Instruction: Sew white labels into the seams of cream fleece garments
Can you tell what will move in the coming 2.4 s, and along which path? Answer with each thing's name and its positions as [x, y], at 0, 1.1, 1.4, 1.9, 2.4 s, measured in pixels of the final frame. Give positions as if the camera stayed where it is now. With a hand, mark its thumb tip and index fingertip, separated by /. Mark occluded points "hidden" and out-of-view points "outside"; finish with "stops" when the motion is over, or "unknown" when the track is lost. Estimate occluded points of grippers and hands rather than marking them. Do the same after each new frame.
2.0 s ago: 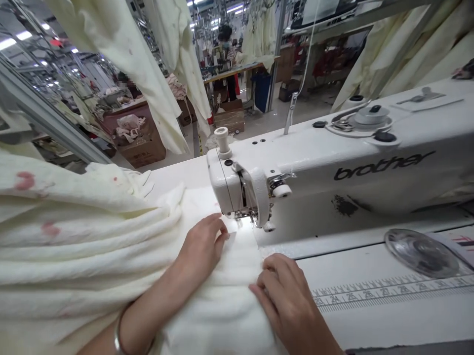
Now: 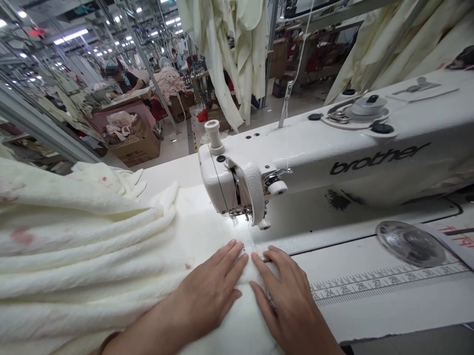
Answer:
cream fleece garment with pink print: [126, 261] [122, 256] [120, 257] [119, 256] [120, 250]
small white printed label: [245, 249] [236, 230] [235, 226] [235, 223] [233, 221]
left hand: [240, 289]/[250, 257] [227, 264]/[238, 238] [225, 263]/[236, 235] [224, 260]/[234, 234] [224, 247]/[231, 226]

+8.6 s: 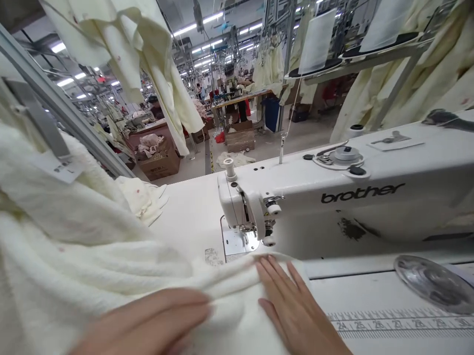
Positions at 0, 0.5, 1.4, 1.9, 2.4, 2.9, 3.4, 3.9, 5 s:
cream fleece garment with pink print: [126, 276] [119, 254] [128, 266] [105, 277] [105, 277] [105, 277] [131, 260] [144, 271] [142, 271]
small white printed label: [64, 167] [64, 167] [88, 169] [100, 170] [243, 330] [233, 276] [244, 268] [251, 263] [250, 265]
right hand: [264, 297]/[256, 266] [270, 270]/[253, 253] unknown

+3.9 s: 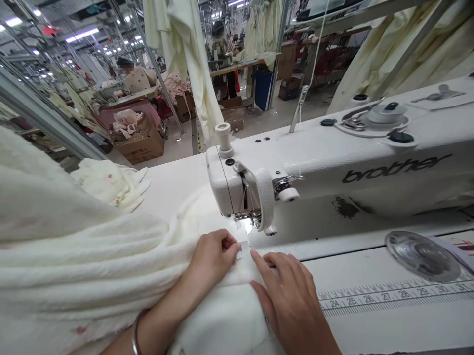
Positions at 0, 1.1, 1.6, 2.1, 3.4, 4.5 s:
cream fleece garment with pink print: [118, 271] [118, 269] [122, 262] [125, 256] [126, 243] [169, 247]
small white printed label: [243, 248] [242, 251] [243, 253] [240, 230] [239, 225] hidden
left hand: [238, 245]/[238, 253] [237, 290]/[245, 257] [234, 284]/[245, 257] [231, 268]/[240, 243] [228, 245]/[233, 236] unknown
right hand: [260, 278]/[253, 255] [259, 278]/[249, 255] [264, 269]/[250, 250] [265, 245]/[243, 229] [277, 258]/[242, 231] unknown

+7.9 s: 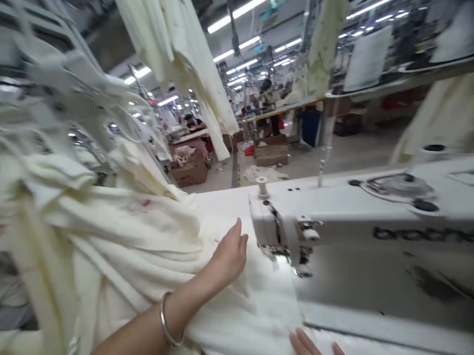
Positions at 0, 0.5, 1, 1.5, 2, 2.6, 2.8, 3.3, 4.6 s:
cream fleece garment with pink print: [156, 261] [116, 274] [116, 274] [160, 260] [189, 260] [194, 255] [194, 256] [192, 256] [188, 250]
small white printed label: hidden [165, 155] [268, 348] [268, 293] [286, 297] [286, 294] [287, 292] [286, 293] [277, 269]
left hand: [234, 218]/[236, 209] [176, 156]/[173, 159] outside [265, 289]/[259, 294] [280, 289]/[277, 295] [278, 289]/[278, 292] [278, 287]/[277, 291] [278, 330]/[291, 303] [264, 299]/[277, 280]

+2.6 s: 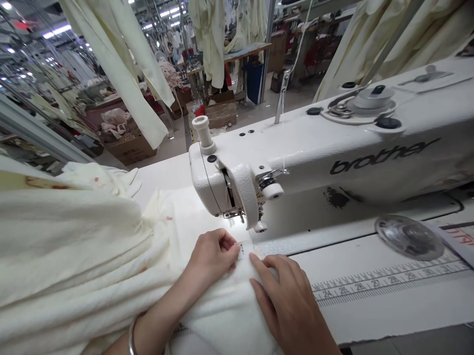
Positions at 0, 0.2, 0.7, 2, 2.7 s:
cream fleece garment with pink print: [118, 266] [118, 268] [110, 272] [105, 264] [108, 260]
small white printed label: [244, 249] [244, 248] [243, 250] [233, 230] [229, 227]
left hand: [236, 248]/[236, 251] [236, 246]/[235, 250] [239, 288]/[248, 258] [224, 264]/[235, 241] [220, 259]/[231, 237]
right hand: [259, 279]/[250, 256] [261, 277]/[250, 257] [261, 278]/[251, 257] [262, 244]/[238, 230] [254, 248]/[235, 232]

